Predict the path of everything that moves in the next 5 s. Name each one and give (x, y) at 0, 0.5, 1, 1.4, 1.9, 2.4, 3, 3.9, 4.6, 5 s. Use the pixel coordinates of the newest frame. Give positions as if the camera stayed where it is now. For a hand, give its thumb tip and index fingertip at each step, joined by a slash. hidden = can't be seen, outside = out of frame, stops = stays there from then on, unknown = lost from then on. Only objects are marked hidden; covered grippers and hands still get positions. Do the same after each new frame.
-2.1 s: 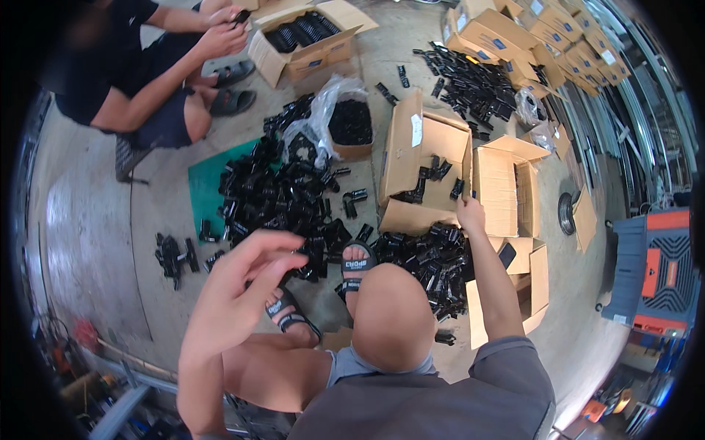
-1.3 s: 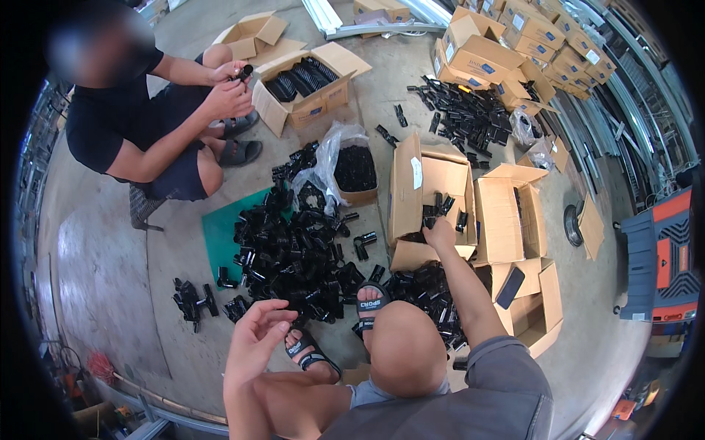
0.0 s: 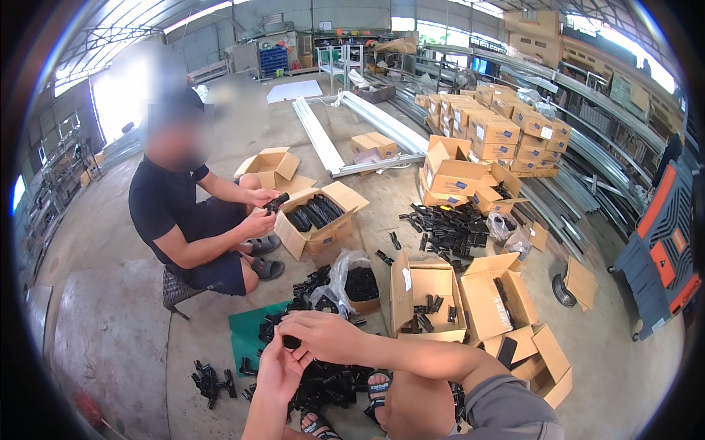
black metal pipe joint clamp: (291, 339) (291, 321) (305, 332) (309, 339) (312, 342) (318, 335) (314, 333) (308, 334) (311, 342) (310, 341)
left hand: (275, 329)/(295, 324) (294, 334)/(290, 320) (313, 346)/(297, 324) (316, 354)/(302, 328) (315, 355)/(302, 330) (313, 349)/(300, 325) (313, 344)/(300, 322) (316, 351)/(297, 321) stops
right hand: (300, 344)/(284, 330) (297, 329)/(300, 324) (304, 330)/(305, 325) (310, 332)/(307, 326) (315, 331)/(311, 329) (321, 316)/(323, 318) (323, 312)/(322, 312) (312, 325)/(307, 315) (313, 333)/(312, 325) (314, 333)/(312, 323)

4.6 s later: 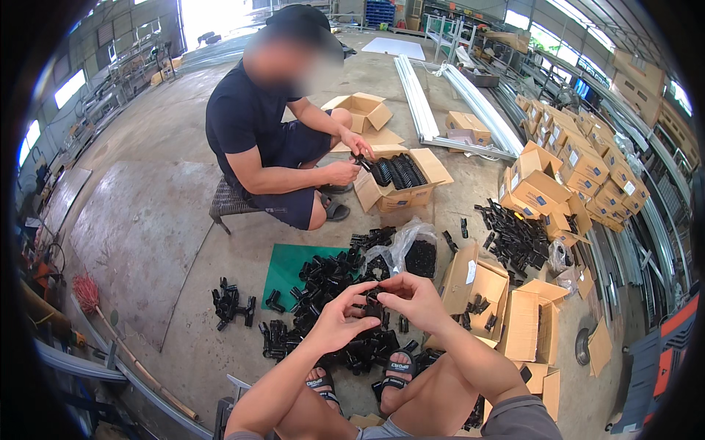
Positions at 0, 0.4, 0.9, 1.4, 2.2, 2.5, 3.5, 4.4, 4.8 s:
black metal pipe joint clamp: (373, 305) (373, 304) (374, 302) (378, 302) (375, 306) (375, 307) (340, 292) (332, 311) (331, 305)
left hand: (376, 322)/(375, 284) (376, 322)/(377, 283) (379, 322)/(377, 286) (378, 322)/(376, 285) (380, 327)/(375, 285) (381, 326)/(373, 283) (346, 304)/(333, 275) (341, 322)/(340, 296) (341, 322)/(329, 279)
right hand: (380, 297)/(381, 288) (382, 297)/(382, 286) (381, 299)/(379, 286) (387, 310)/(386, 284) (382, 310)/(380, 286) (382, 302)/(381, 283) (424, 262)/(423, 264) (418, 267)/(421, 266) (401, 246)/(404, 244)

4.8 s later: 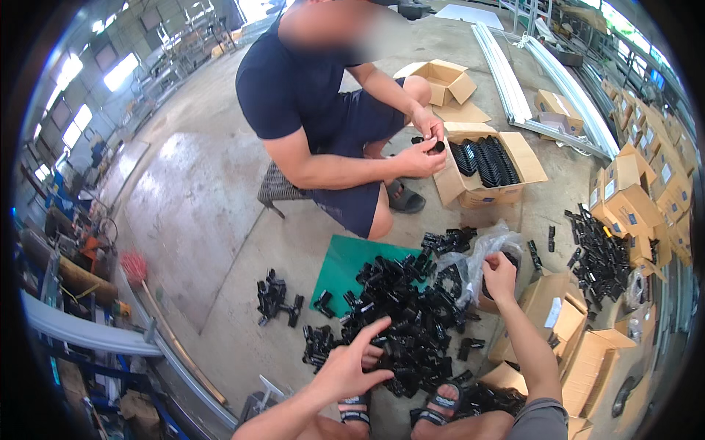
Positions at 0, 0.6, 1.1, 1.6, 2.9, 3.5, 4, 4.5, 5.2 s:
black metal pipe joint clamp: (381, 354) (399, 385) (392, 386) (377, 371) (361, 352) (355, 345) (370, 346) (406, 355) (405, 371)
left hand: (389, 376)/(385, 320) (400, 392)/(408, 329) (396, 397)/(398, 335) (382, 383)/(366, 367) (370, 363)/(355, 354) (365, 359)/(352, 350) (373, 362)/(360, 352) (408, 370)/(393, 356) (405, 392)/(387, 372)
right hand: (484, 264)/(486, 261) (406, 384)/(403, 381) (400, 389)/(398, 387) (446, 322)/(445, 314) (446, 282)/(445, 281) (448, 282)/(448, 279) (458, 273)/(460, 269) (441, 345)/(438, 335) (425, 387)/(427, 374)

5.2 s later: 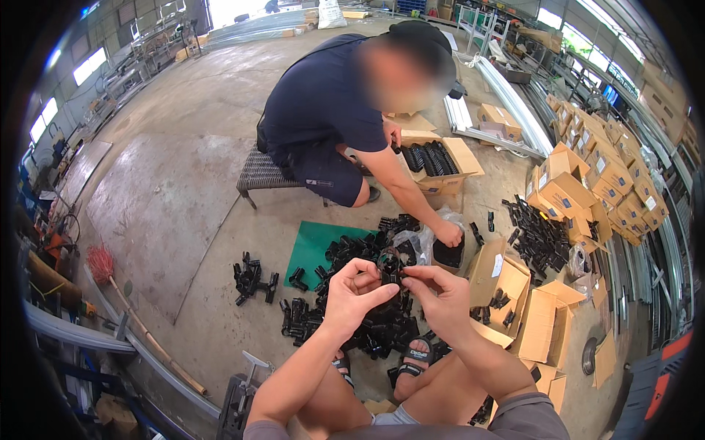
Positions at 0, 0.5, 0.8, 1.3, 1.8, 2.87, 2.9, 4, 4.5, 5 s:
black metal pipe joint clamp: (391, 269) (391, 274) (395, 277) (399, 279) (397, 278) (384, 285) (384, 285) hidden hidden hidden
black metal pipe joint halves: hidden hidden hidden hidden hidden hidden hidden hidden (480, 310) (491, 320)
left hand: (394, 287)/(378, 274) (395, 292)/(377, 280) (399, 293)/(380, 281) (403, 299)/(384, 286) (400, 300)/(382, 286) (378, 295)/(382, 270) (376, 295)/(383, 269) (394, 323)/(393, 292) unknown
right hand: (408, 281)/(407, 270) (409, 284)/(407, 272) (412, 284)/(410, 275) (415, 283)/(415, 290) (412, 289)/(412, 287) (425, 276)/(418, 289) (425, 276)/(418, 288) (494, 324)/(498, 330) (468, 310)/(483, 313) (493, 309)/(492, 317)

